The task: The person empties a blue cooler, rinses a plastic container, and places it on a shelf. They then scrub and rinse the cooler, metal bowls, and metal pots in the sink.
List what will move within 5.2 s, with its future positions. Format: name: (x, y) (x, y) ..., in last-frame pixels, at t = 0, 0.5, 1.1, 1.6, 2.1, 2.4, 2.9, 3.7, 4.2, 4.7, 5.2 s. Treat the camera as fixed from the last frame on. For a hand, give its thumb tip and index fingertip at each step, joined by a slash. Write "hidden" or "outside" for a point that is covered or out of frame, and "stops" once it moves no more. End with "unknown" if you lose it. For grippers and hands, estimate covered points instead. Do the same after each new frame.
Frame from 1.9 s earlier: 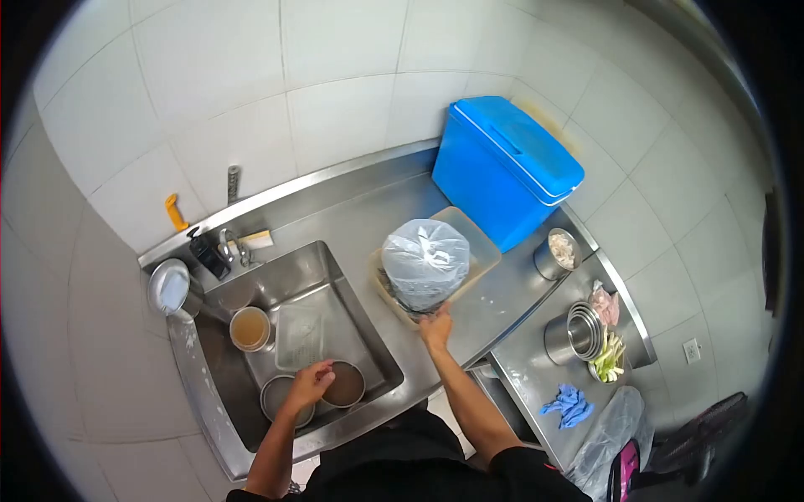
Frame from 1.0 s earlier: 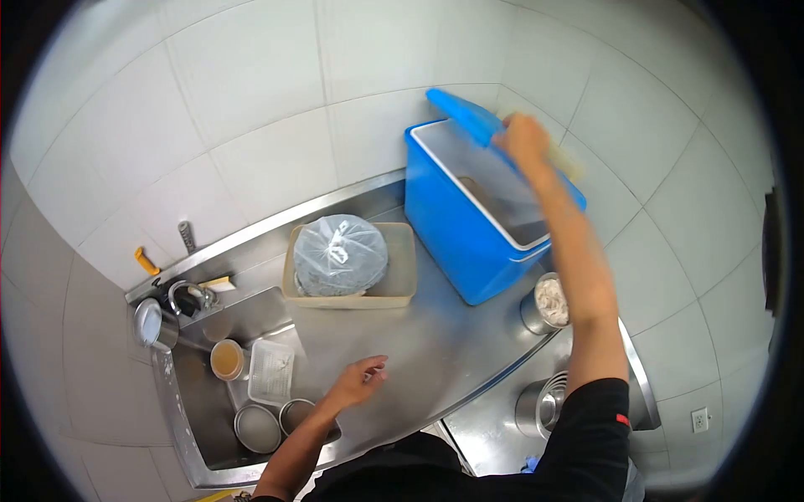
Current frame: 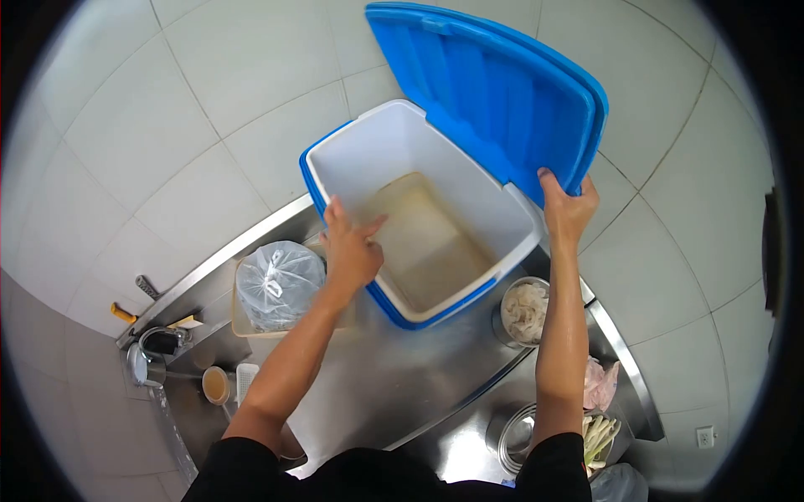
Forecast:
blue cooler with hinged lid: (433, 201) (335, 230) (201, 311) (140, 352) (153, 349) (150, 348) (153, 354) (146, 357) (164, 350) stops
translucent rectangular plastic container: (421, 245) (421, 245) (421, 245) hidden hidden hidden (119, 403) (210, 433) (191, 421) (191, 421) (220, 415)
left hand: (365, 243)/(372, 213) (317, 332)/(309, 315) (218, 384)/(233, 367) (227, 324)/(248, 279) (241, 341)/(255, 301) (205, 370)/(213, 331) (142, 424)/(143, 423) (262, 445)/(259, 442) (145, 336)/(154, 327) (185, 385)/(188, 386) (226, 408)/(212, 405)
right hand: (546, 166)/(553, 160) (206, 207)/(184, 159) (65, 351)/(57, 344) (69, 355)/(62, 349) (80, 359)/(72, 357) (77, 360)/(71, 355) (70, 349)/(62, 340) (76, 356)/(66, 350) (96, 341)/(74, 327) (98, 338)/(75, 328) (96, 345)/(73, 325)

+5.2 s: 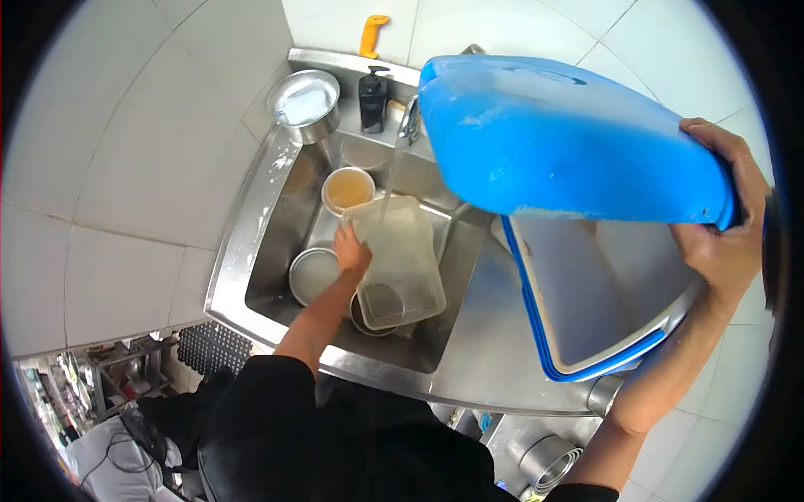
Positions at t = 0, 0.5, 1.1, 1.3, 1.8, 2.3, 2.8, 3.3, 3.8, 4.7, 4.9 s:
blue cooler with hinged lid: (597, 245) (617, 214) (636, 267) (643, 285) (561, 336) (651, 330) (659, 337) (648, 330) (627, 310) (554, 240) (549, 264)
translucent rectangular plastic container: (394, 261) (380, 315) (368, 262) (353, 273) (309, 306) (307, 299) outside (356, 340) (359, 275) stops
left hand: (363, 237)/(348, 219) (390, 214)/(389, 213) (305, 263)/(303, 249) (300, 290)/(280, 261) (263, 319)/(236, 293) (244, 341)/(240, 315) (479, 422)/(541, 427) (327, 351)/(275, 325) (457, 242)/(439, 237) (553, 302)/(541, 281) (536, 300)/(516, 277)
right hand: (677, 201)/(692, 121) (674, 210)/(699, 133) (667, 193)/(693, 142) (700, 172)/(746, 145) (610, 220)/(635, 189) (720, 219)/(734, 191) (718, 227)/(734, 183) (713, 216)/(728, 178) (705, 215)/(721, 171) (291, 364)/(207, 340) (526, 340)/(555, 246)

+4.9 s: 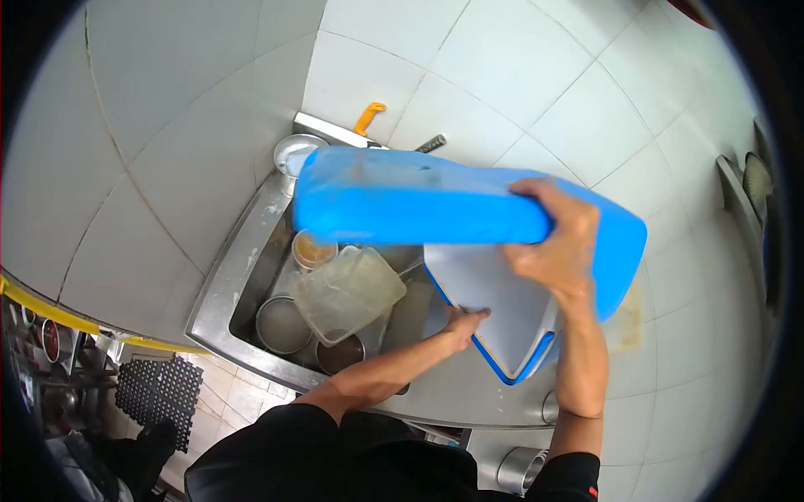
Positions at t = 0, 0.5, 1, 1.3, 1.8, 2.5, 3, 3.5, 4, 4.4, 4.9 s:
blue cooler with hinged lid: (502, 257) (540, 240) (544, 248) (541, 245) (530, 248) (530, 243) (527, 242) (530, 246) (536, 250) (528, 240) (528, 234)
translucent rectangular plastic container: (348, 295) (355, 289) (344, 297) (352, 284) (309, 266) (332, 272) (322, 280) (382, 246) (554, 284) (297, 302) (348, 301)
left hand: (489, 307)/(470, 299) (377, 277)/(372, 276) (298, 307)/(273, 305) (327, 299)/(303, 278) (300, 300)/(263, 270) (299, 318)/(274, 293) (287, 328)/(267, 305) (314, 304)/(247, 259) (488, 334)/(514, 279) (263, 353)/(228, 328) (334, 267)/(323, 258)
right hand: (518, 220)/(521, 187) (625, 220)/(637, 208) (642, 231)/(662, 213) (631, 220)/(644, 208) (622, 217)/(634, 201) (613, 217)/(624, 199) (613, 217)/(623, 200) (609, 211)/(620, 195) (612, 209)/(626, 190) (604, 198)/(618, 179) (601, 199)/(614, 184)

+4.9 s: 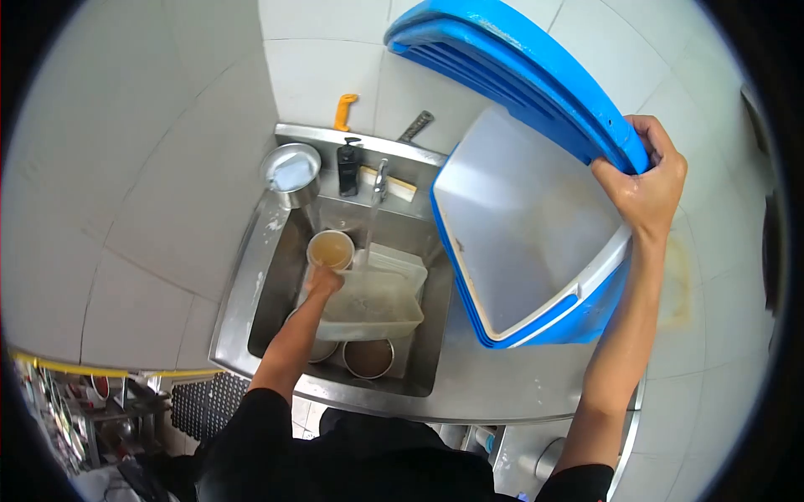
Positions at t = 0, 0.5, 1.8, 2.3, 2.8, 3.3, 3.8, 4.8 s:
blue cooler with hinged lid: (538, 207) (535, 215) (610, 255) (630, 274) (634, 279) (616, 284) stops
translucent rectangular plastic container: (362, 304) (375, 308) (375, 308) (375, 308) (375, 308) (375, 308) (372, 301) (220, 304)
left hand: (340, 273)/(330, 265) (443, 216)/(451, 218) (578, 278)/(575, 275) (622, 267)/(616, 256) (572, 330)/(570, 321) (378, 327)/(374, 321) (329, 293)/(340, 299) (210, 375)/(168, 354)
right hand: (606, 154)/(621, 128) (608, 154)/(622, 125) (731, 327)/(742, 317) (698, 327)/(708, 318) (654, 325)/(668, 310) (483, 289)/(498, 268) (439, 288)/(452, 262) (283, 165)/(276, 145)

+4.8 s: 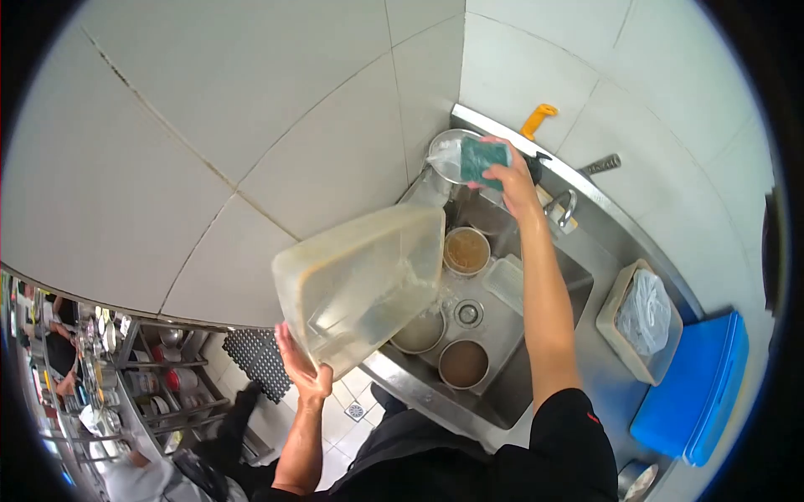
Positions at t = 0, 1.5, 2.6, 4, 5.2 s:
translucent rectangular plastic container: (359, 286) (363, 242) (391, 218) (374, 248) (379, 234)
blue and green sponge: (482, 163) (388, 243) (388, 265) hidden (362, 239)
left hand: (323, 360)/(277, 322) (321, 315)/(284, 283) (358, 316)/(329, 285) (341, 324)/(305, 308) (350, 250)/(345, 181)
right hand: (488, 165)/(484, 139) (389, 252)/(382, 232) (386, 283)/(376, 264) (394, 267)/(391, 258) (352, 243)/(362, 225)

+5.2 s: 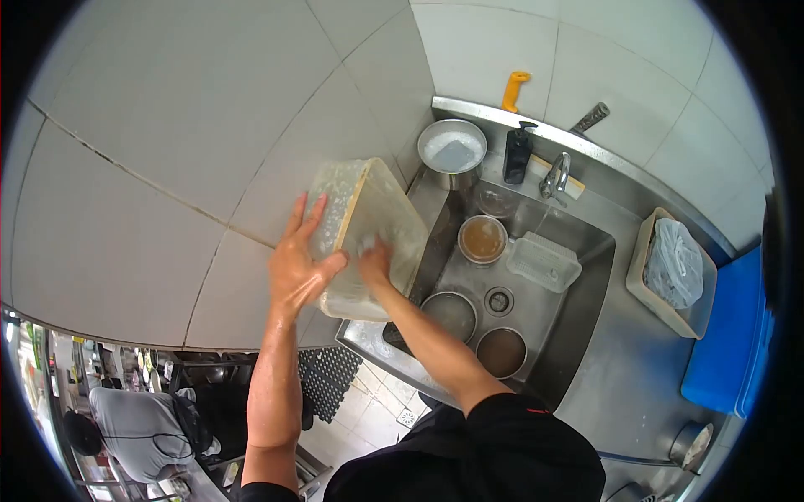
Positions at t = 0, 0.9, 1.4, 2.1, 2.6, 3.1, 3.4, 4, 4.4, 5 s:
translucent rectangular plastic container: (367, 238) (367, 222) (364, 239) (406, 313) (365, 277) (369, 254) (360, 289) (320, 334) (331, 329) (338, 329)
blue and green sponge: (369, 247) (402, 271) (397, 290) (460, 303) (378, 221) (414, 162) (437, 156) (353, 228) (380, 199) (309, 311)
left hand: (340, 259)/(323, 197) (354, 234)/(328, 182) (365, 229)/(323, 182) (361, 335)/(354, 362) (320, 310)/(319, 334) (325, 281)/(326, 294) (317, 315)/(325, 325) (281, 306)/(297, 320) (288, 292)/(300, 310) (301, 349)/(317, 353)
right hand: (361, 253)/(367, 234) (407, 289)/(394, 275) (400, 302)/(389, 271) (437, 314)/(453, 286) (371, 241)/(369, 217) (400, 166)/(410, 159) (414, 152)/(404, 156) (345, 256)/(336, 229) (371, 216)/(364, 187) (307, 319)/(296, 292)

